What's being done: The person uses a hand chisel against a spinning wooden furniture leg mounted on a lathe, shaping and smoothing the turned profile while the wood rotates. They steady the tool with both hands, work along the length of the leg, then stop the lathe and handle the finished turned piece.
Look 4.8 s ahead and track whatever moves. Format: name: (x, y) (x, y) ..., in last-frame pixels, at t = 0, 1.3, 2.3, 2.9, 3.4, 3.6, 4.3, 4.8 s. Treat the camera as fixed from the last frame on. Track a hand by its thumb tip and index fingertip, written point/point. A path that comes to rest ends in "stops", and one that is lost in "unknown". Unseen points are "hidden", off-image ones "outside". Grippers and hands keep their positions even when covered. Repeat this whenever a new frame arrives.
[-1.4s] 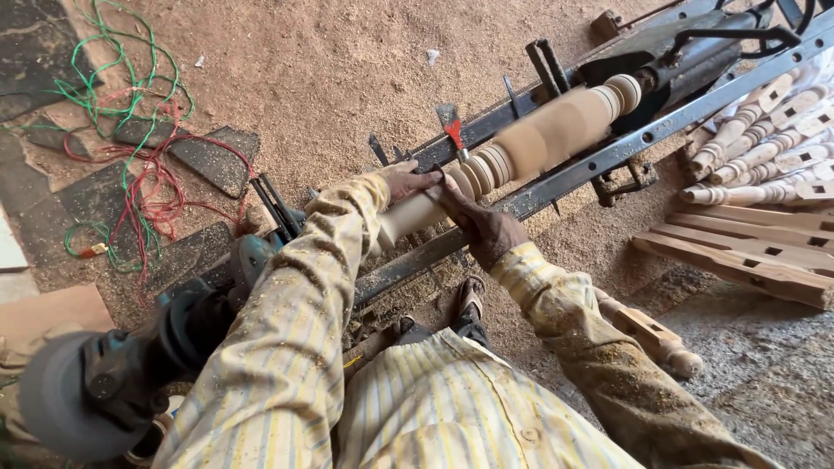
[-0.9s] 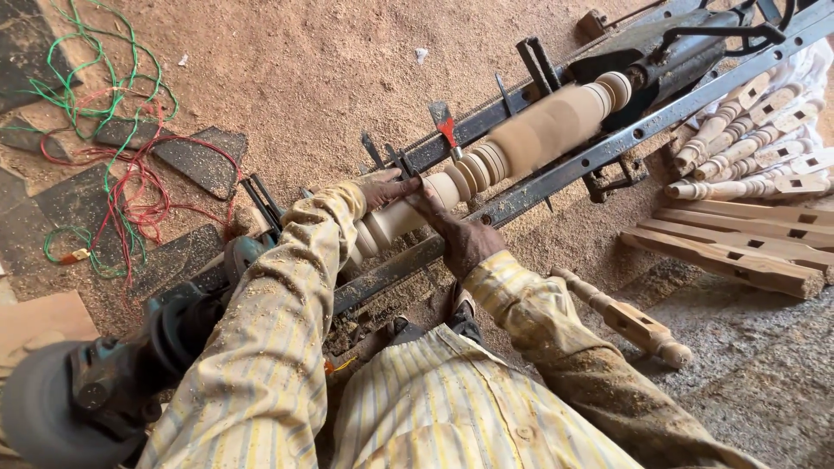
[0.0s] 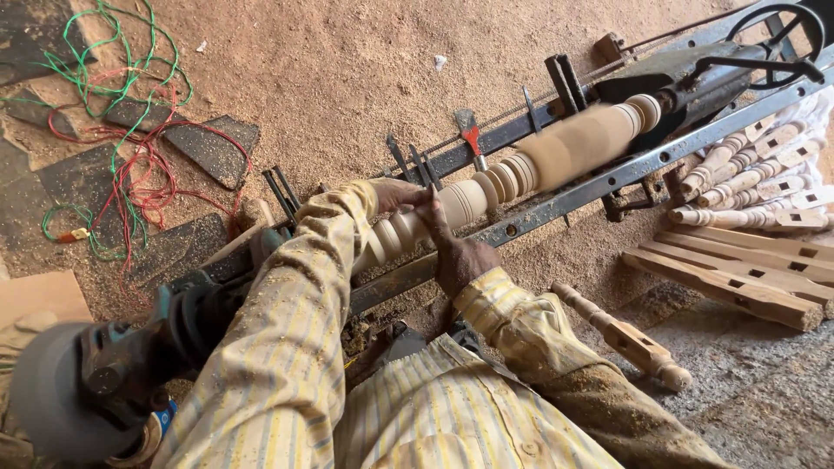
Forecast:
brown sandpaper strip: (431, 198) (460, 167) (465, 193) (474, 194) (466, 194) (464, 196) (460, 191) (482, 184)
left hand: (423, 192)/(430, 205) (460, 164)/(438, 180) (442, 171)/(443, 173) (469, 171)/(450, 169) (455, 181)/(453, 183) (455, 179)/(450, 184) (454, 175)/(446, 181) (483, 170)/(475, 164)
right hand: (446, 254)/(434, 217) (481, 213)/(459, 180) (485, 230)/(487, 193) (493, 228)/(480, 200) (488, 238)/(475, 201) (488, 235)/(476, 200) (493, 237)/(478, 204) (508, 228)/(500, 205)

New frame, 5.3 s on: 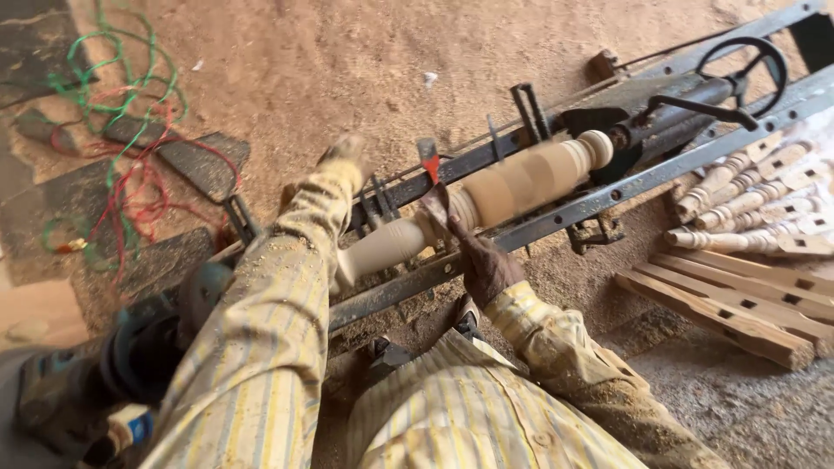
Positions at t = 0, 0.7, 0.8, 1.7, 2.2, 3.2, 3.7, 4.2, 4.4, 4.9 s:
left hand: (375, 174)/(369, 154) (375, 179)/(365, 178) (377, 184)/(367, 177) (437, 185)/(429, 178) (437, 182)/(424, 184) (438, 185)/(431, 190) (442, 178)/(433, 185) (441, 181)/(432, 189) (444, 180)/(430, 183) (419, 188)/(400, 188)
right hand: (473, 260)/(459, 229) (473, 262)/(462, 224) (471, 262)/(458, 222) (461, 252)/(447, 206) (469, 259)/(454, 209) (466, 248)/(457, 220) (464, 244)/(455, 215) (468, 243)/(455, 211) (468, 235)/(452, 200) (453, 239)/(439, 203)

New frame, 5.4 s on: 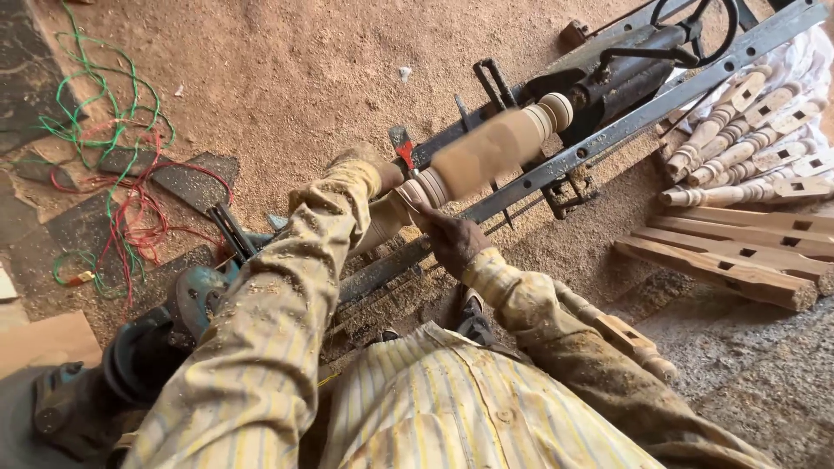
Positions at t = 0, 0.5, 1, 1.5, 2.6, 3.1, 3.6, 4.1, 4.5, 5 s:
brown sandpaper strip: (405, 199) (402, 200) (379, 231) (322, 230) (566, 89) (647, 168) (638, 160) (556, 110) (548, 135) (535, 141)
left hand: (412, 174)/(371, 171) (389, 197)/(383, 196) (378, 226)/(366, 220) (331, 239)/(330, 233) (535, 76)/(528, 49) (336, 152)/(317, 139) (329, 195)/(332, 190) (542, 103)/(563, 64) (523, 126)/(531, 122) (521, 129)/(527, 119)
right hand: (428, 229)/(416, 197) (433, 237)/(417, 198) (392, 262)/(380, 234) (361, 271)/(347, 243) (581, 126)/(589, 106) (668, 214)/(664, 197) (651, 206)/(653, 189) (562, 141)/(567, 129) (546, 162)/(553, 161) (550, 173)/(549, 159)

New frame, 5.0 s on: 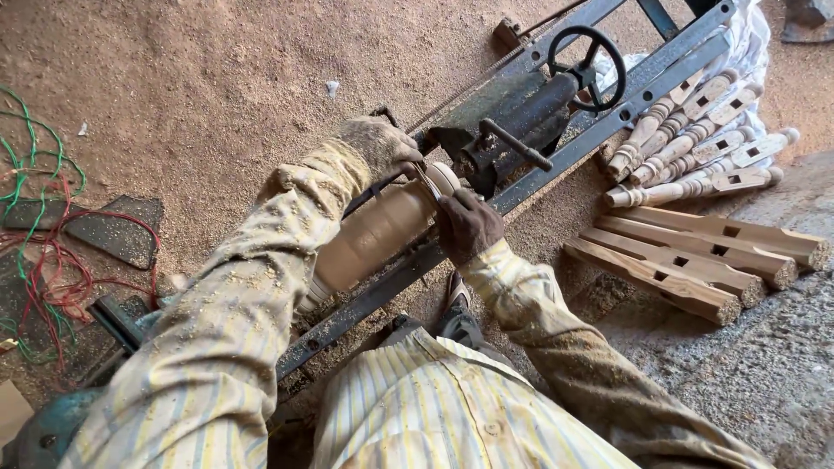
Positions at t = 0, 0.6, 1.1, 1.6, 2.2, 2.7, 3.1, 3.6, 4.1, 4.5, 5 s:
brown sandpaper strip: (427, 182) (438, 168) (439, 171) (441, 171) (438, 169) (437, 163) (441, 164) (443, 171) (421, 190) (402, 203) (413, 195)
left hand: (413, 171)/(419, 158) (417, 168)/(422, 151) (424, 173)/(425, 163) (436, 163)/(432, 156) (441, 158)/(429, 148) (432, 153)/(397, 144) (438, 154)/(405, 150) (443, 160)/(407, 154) (422, 173)/(408, 159) (384, 192)/(369, 172) (398, 182)/(380, 164)
right hand: (445, 213)/(440, 201) (443, 198)/(451, 178) (460, 216)/(444, 176) (455, 191)/(450, 165) (454, 181)/(448, 176) (457, 172)/(446, 169) (459, 175)/(449, 176) (456, 192)/(451, 180) (432, 215)/(434, 189) (408, 233)/(413, 221) (416, 225)/(418, 214)

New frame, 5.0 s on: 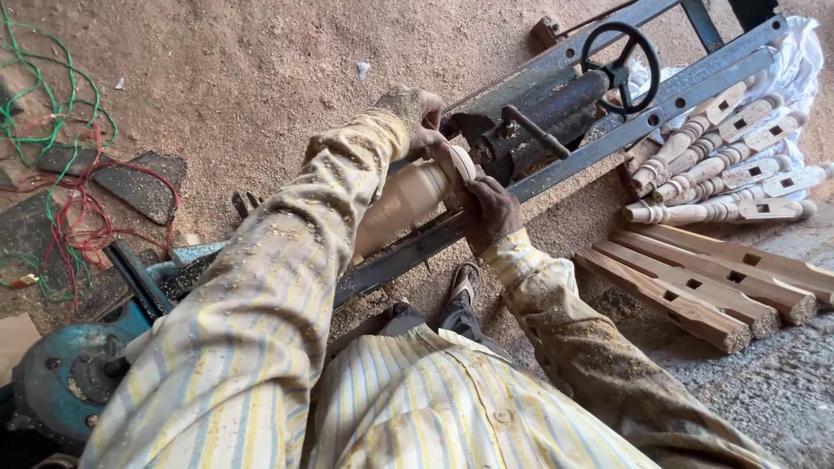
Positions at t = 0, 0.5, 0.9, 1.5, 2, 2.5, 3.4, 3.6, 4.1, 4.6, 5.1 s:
brown sandpaper strip: (460, 164) (459, 158) (458, 159) (449, 169) (447, 171) (460, 158) (459, 163) (460, 164) (459, 174) (462, 151) (465, 145)
left hand: (447, 150)/(430, 131) (446, 164)/(432, 138) (448, 156)/(434, 134) (443, 164)/(427, 144) (437, 163)/(423, 142) (451, 156)/(434, 136) (434, 149)/(440, 141) (436, 152)/(441, 144) (432, 154)/(433, 146) (269, 153)/(244, 145) (273, 190)/(259, 203)
right hand: (460, 194)/(463, 184) (463, 187)/(471, 187) (468, 181)/(473, 185) (460, 187)/(470, 190) (457, 188)/(466, 191) (465, 178)/(469, 182) (470, 193)/(472, 187) (469, 191)/(473, 188) (466, 196)/(472, 192) (476, 190)/(479, 188) (481, 182)/(482, 183)

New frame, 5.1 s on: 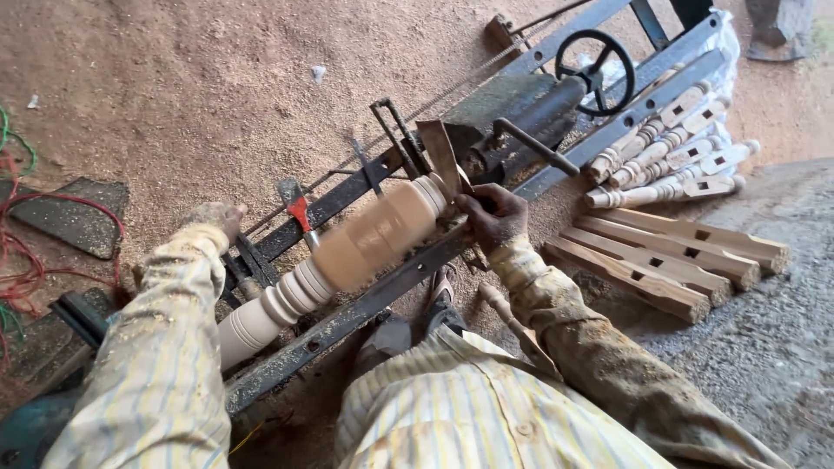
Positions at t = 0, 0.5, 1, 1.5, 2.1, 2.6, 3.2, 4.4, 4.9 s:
brown sandpaper strip: (440, 156) (444, 149) (476, 143) (453, 155) (452, 187) (429, 202) (406, 221) (407, 162) (422, 140)
left hand: (244, 205)/(231, 219) (254, 235)/(237, 225) (236, 248)/(229, 245) (291, 125)/(267, 85) (439, 187)/(429, 168) (429, 201)/(414, 173) (399, 221)/(395, 194) (214, 468)/(211, 464) (339, 354)/(311, 357)
right hand: (460, 196)/(462, 195) (463, 186)/(466, 186) (481, 179)/(482, 183) (469, 191)/(472, 191) (462, 209)/(465, 204) (439, 218)/(441, 216) (415, 233)/(423, 237) (426, 199)/(432, 197) (440, 180)/(445, 176)

